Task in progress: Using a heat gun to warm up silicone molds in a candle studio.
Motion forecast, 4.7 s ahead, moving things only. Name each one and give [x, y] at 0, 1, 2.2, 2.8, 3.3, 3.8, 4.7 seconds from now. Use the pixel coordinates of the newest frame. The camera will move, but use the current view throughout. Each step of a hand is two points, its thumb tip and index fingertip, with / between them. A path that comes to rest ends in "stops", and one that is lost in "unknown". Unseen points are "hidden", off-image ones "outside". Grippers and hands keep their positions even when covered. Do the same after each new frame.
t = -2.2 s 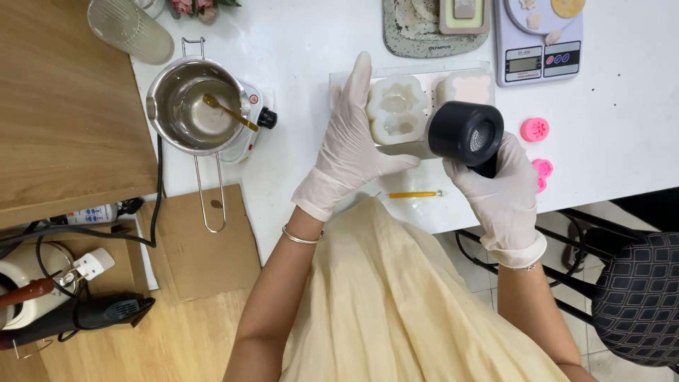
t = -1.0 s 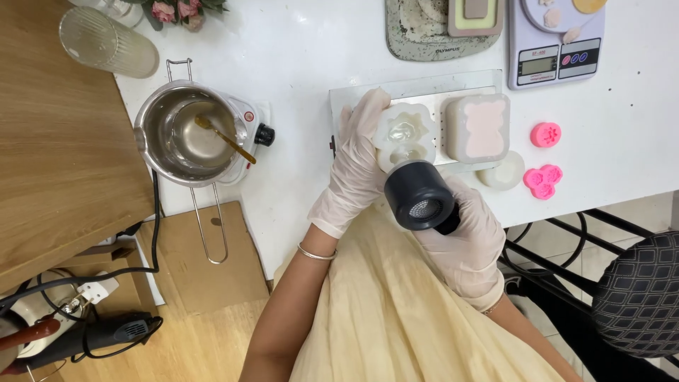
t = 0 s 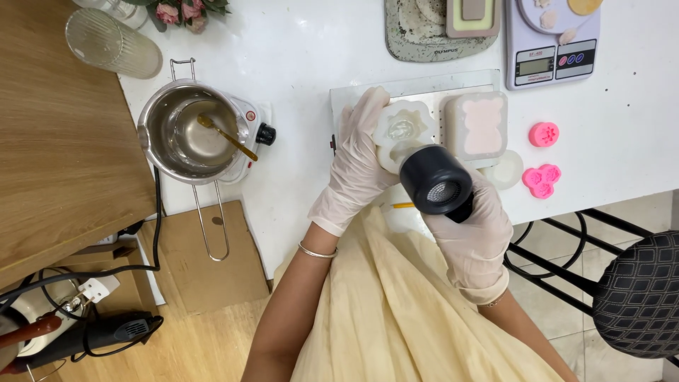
black handheld heat gun: [437, 181] [469, 109] [450, 120] stops
right hand: [419, 194]/[449, 163] [458, 152]/[471, 115] [442, 160]/[454, 118] [441, 158]/[453, 119] [442, 157]/[452, 114] [442, 156]/[449, 115] [443, 157]/[451, 120]

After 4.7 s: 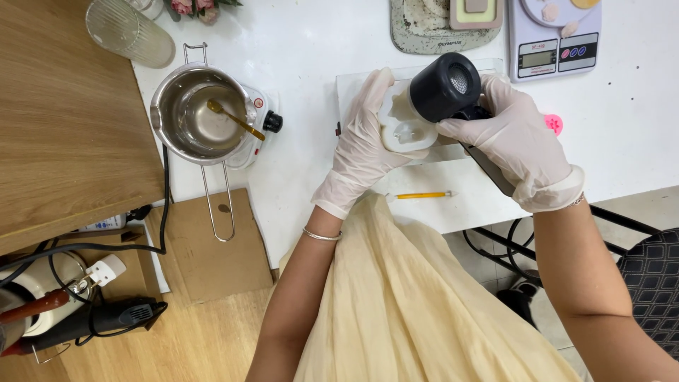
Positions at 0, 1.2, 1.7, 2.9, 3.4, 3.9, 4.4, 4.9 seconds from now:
black handheld heat gun: [446, 89] [445, 88] [445, 89] [444, 88] [445, 88] [445, 88] [415, 148] [411, 152]
left hand: [426, 153]/[384, 73] [427, 151]/[383, 72] [427, 151]/[382, 72] [428, 154]/[382, 74] [427, 151]/[383, 73] [427, 152]/[383, 73] [412, 132]/[382, 71] [408, 132]/[385, 73]
right hand: [442, 126]/[450, 93] [441, 127]/[451, 99] [441, 127]/[450, 97] [439, 127]/[450, 98] [441, 127]/[450, 99] [438, 128]/[445, 92] [424, 173]/[435, 107] [426, 177]/[433, 114]

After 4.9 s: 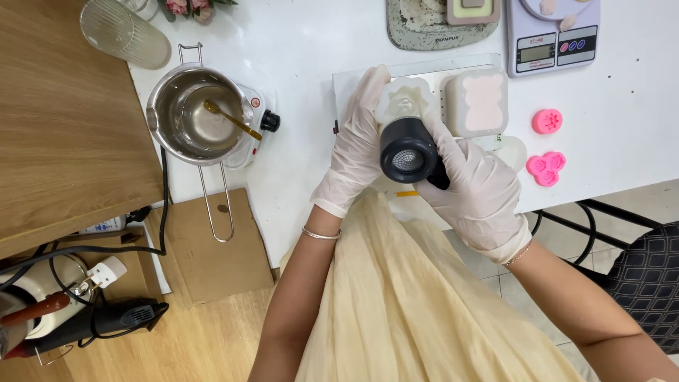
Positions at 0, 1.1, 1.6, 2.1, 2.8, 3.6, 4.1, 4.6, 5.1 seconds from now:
black handheld heat gun: [408, 152] [455, 130] [452, 127] [468, 93] [441, 87] stops
left hand: [405, 131]/[381, 72] [427, 155]/[377, 69] [427, 155]/[379, 70] [422, 152]/[379, 70] [423, 149]/[377, 67] [422, 148]/[379, 68] [423, 149]/[378, 69] stops
right hand: [424, 177]/[430, 114] [441, 162]/[452, 135] [438, 159]/[461, 111] [444, 134]/[492, 56] [428, 127]/[458, 53] stops

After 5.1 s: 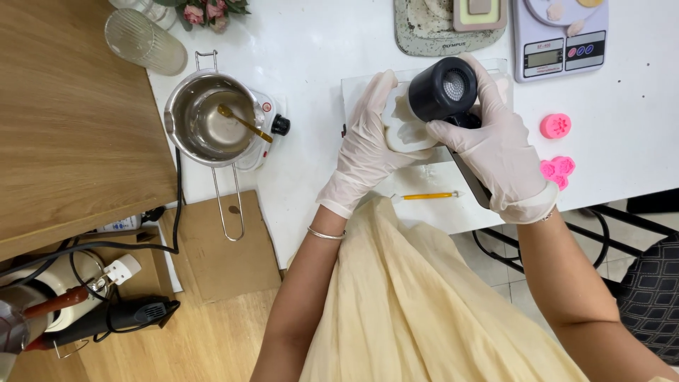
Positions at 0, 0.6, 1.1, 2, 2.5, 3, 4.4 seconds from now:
black handheld heat gun: [443, 91] [442, 90] [448, 81] [456, 139] [447, 161] [432, 136] [441, 117]
white two-cavity silicone mold: [411, 117] [409, 117] [410, 115] [408, 113] [407, 110] [409, 104] [411, 103]
left hand: [431, 156]/[386, 73] [429, 153]/[386, 74] [427, 152]/[384, 72] [430, 153]/[382, 73] [428, 135]/[380, 70] [425, 133]/[377, 63] [426, 144]/[382, 65]
right hand: [432, 132]/[462, 58] [429, 129]/[458, 57] [436, 120]/[459, 55] [435, 164]/[477, 103] [428, 176]/[475, 121] [417, 156]/[461, 97] [419, 141]/[460, 84]

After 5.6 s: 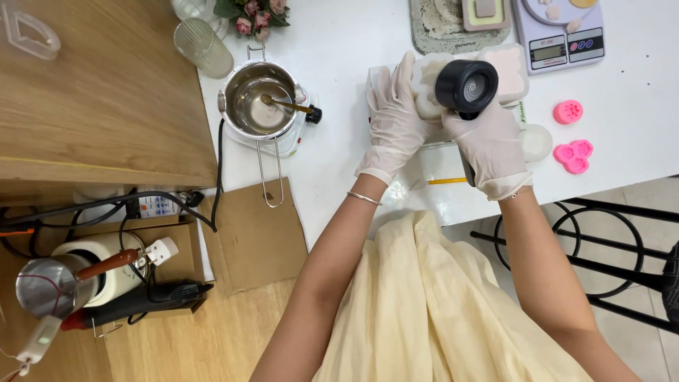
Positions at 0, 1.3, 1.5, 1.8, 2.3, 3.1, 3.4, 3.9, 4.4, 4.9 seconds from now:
black handheld heat gun: [467, 88] [465, 83] [464, 84] [464, 84] [465, 83] [465, 94] [464, 98] [457, 107] [446, 117] [472, 119]
right hand: [443, 107]/[459, 103] [445, 108]/[458, 106] [444, 108]/[456, 104] [445, 107]/[458, 102] [442, 104]/[453, 104] [441, 112]/[459, 105] [440, 118]/[454, 113] [439, 123]/[464, 100] [428, 135]/[464, 84] [444, 133]/[470, 114]

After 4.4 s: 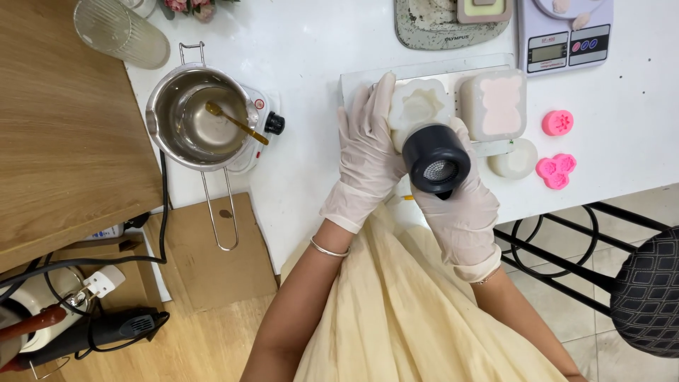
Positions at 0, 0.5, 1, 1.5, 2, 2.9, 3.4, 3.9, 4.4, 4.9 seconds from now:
black handheld heat gun: [436, 159] [465, 157] [486, 120] [486, 93] [478, 107] [451, 97] [453, 92] [450, 91] stops
left hand: [420, 148]/[384, 77] [433, 161]/[382, 79] [437, 162]/[384, 79] [438, 163]/[386, 80] [443, 159]/[384, 79] stops
right hand: [413, 175]/[462, 124] [431, 170]/[462, 149] [455, 153]/[482, 112] [456, 129]/[475, 92] [458, 146]/[468, 107] [433, 140]/[440, 95] [436, 138]/[438, 105] [432, 139]/[437, 113] [431, 137]/[438, 113] [431, 138]/[447, 116]

